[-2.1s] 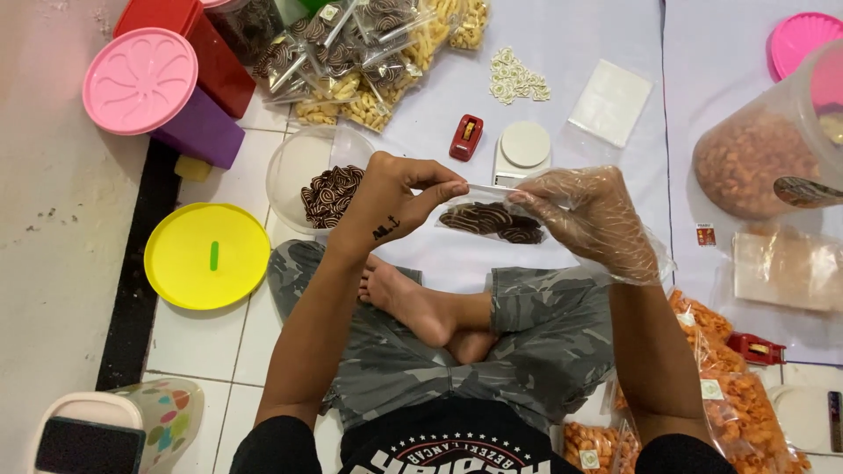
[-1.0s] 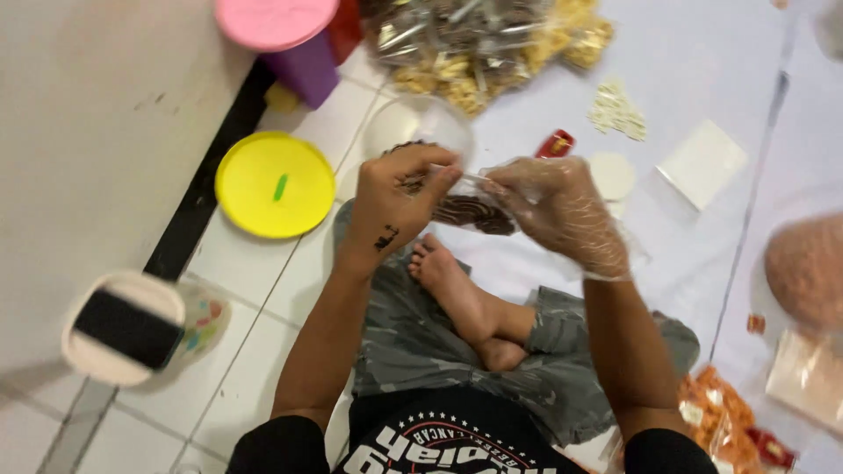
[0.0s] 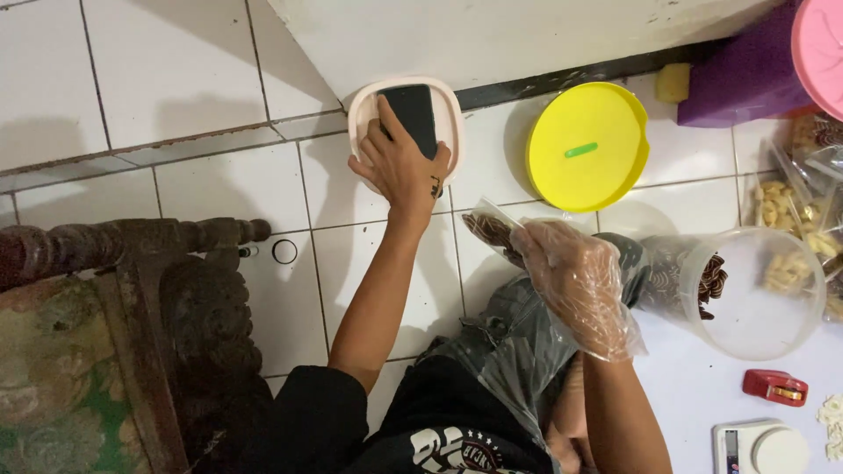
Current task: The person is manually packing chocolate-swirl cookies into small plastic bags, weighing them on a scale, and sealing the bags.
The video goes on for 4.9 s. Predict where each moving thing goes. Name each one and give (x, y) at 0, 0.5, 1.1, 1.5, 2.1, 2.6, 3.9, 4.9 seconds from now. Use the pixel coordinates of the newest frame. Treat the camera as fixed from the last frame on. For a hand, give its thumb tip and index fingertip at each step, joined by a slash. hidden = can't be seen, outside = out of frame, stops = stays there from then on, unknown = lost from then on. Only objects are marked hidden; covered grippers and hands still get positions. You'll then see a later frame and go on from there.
left hand: (439, 143)/(380, 99) (436, 133)/(380, 92) (442, 161)/(365, 124) (445, 166)/(378, 131) (460, 171)/(423, 133) (443, 176)/(403, 150) (452, 191)/(415, 153) (452, 186)/(410, 147)

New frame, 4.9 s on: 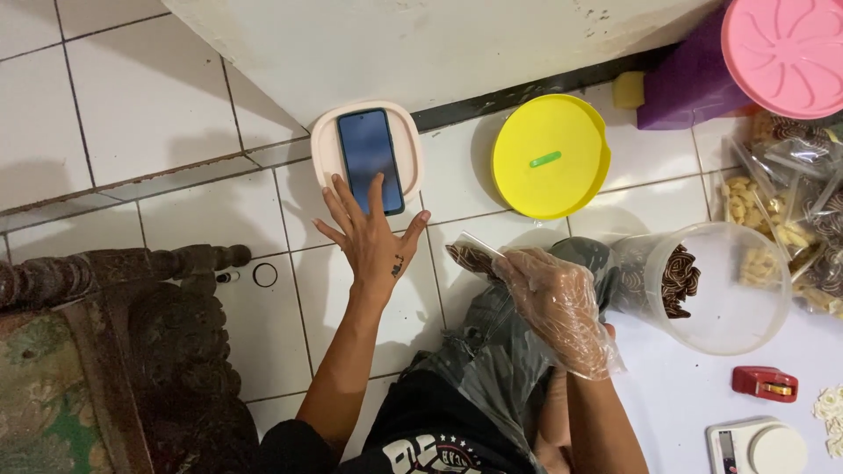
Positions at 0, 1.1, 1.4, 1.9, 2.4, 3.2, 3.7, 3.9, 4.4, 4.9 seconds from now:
small clear bag of chocolate-swirl cookies: (474, 257) (474, 257) (484, 261) (620, 381) outside outside outside outside outside outside
left hand: (426, 212)/(381, 176) (404, 211)/(351, 177) (417, 212)/(358, 171) (611, 366)/(611, 353) outside outside outside outside outside outside
right hand: (498, 262)/(499, 267) (500, 263)/(500, 267) (512, 266)/(510, 270) (625, 383)/(625, 371) outside outside outside outside outside outside

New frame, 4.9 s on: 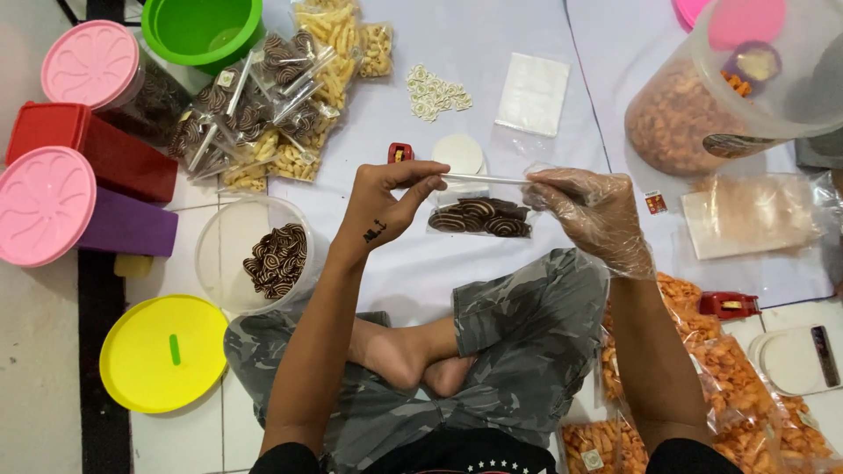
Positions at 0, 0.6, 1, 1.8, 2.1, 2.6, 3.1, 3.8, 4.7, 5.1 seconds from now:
small clear bag of chocolate-swirl cookies: (481, 212) (475, 207) (476, 207) (470, 193) (453, 196) (448, 203) (447, 216) (456, 237) (450, 253) (457, 245)
left hand: (433, 180)/(448, 171) (430, 183)/(440, 174) (439, 196)/(441, 178) (430, 175)/(433, 170) (415, 169)/(422, 162) (414, 177)/(420, 172) (423, 189)/(428, 180) (438, 220)/(442, 217) (431, 235)/(432, 233) (438, 236)/(436, 235)
right hand: (532, 189)/(532, 184) (529, 194)/(527, 185) (525, 200)/(523, 191) (517, 180)/(521, 176) (504, 167)/(508, 167) (492, 185)/(497, 179) (467, 193)/(457, 195) (479, 219)/(471, 219) (498, 246)/(498, 252) (476, 246)/(481, 213)

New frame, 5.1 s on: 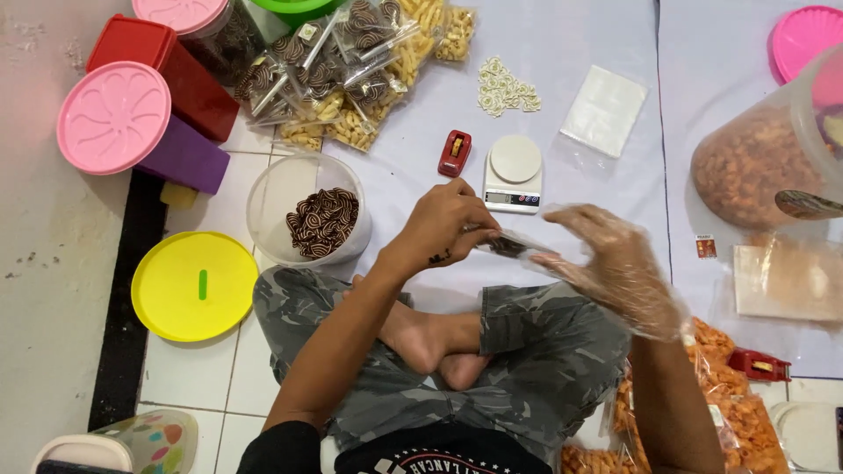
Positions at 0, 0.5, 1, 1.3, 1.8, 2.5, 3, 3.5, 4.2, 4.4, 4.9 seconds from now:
small clear bag of chocolate-swirl cookies: (511, 246) (502, 256) (527, 257) (576, 246) (595, 246) (565, 241) (560, 244) (558, 240) (555, 244) stops
left hand: (492, 234)/(490, 232) (493, 239)/(493, 237) (496, 236)/(497, 234) (457, 191)/(459, 188) (409, 177)/(415, 166) (437, 166)/(435, 177) (438, 164)/(431, 171) (442, 165)/(436, 170) (441, 166)/(438, 174) (442, 164)/(440, 171) (440, 169)/(437, 177)
right hand: (534, 251)/(545, 219) (518, 244)/(514, 245) (554, 248)/(546, 250) (601, 241)/(596, 244) (622, 243)/(621, 249) (592, 239)/(587, 244) (586, 243)/(582, 249) (586, 238)/(581, 247) (582, 241)/(579, 250) stops

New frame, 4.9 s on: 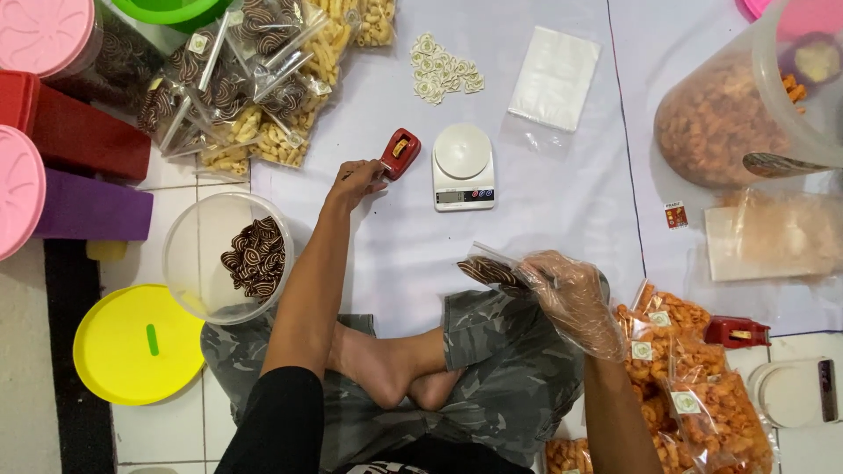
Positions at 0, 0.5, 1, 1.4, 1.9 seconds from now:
left hand: (382, 166)/(380, 175) (381, 169)/(378, 177) (378, 174)/(375, 184) (386, 181)/(391, 183) (486, 280)/(478, 228)
right hand: (525, 267)/(520, 273) (523, 264)/(518, 270) (520, 264)/(518, 269) (526, 250)/(526, 257) (520, 276)/(519, 261)

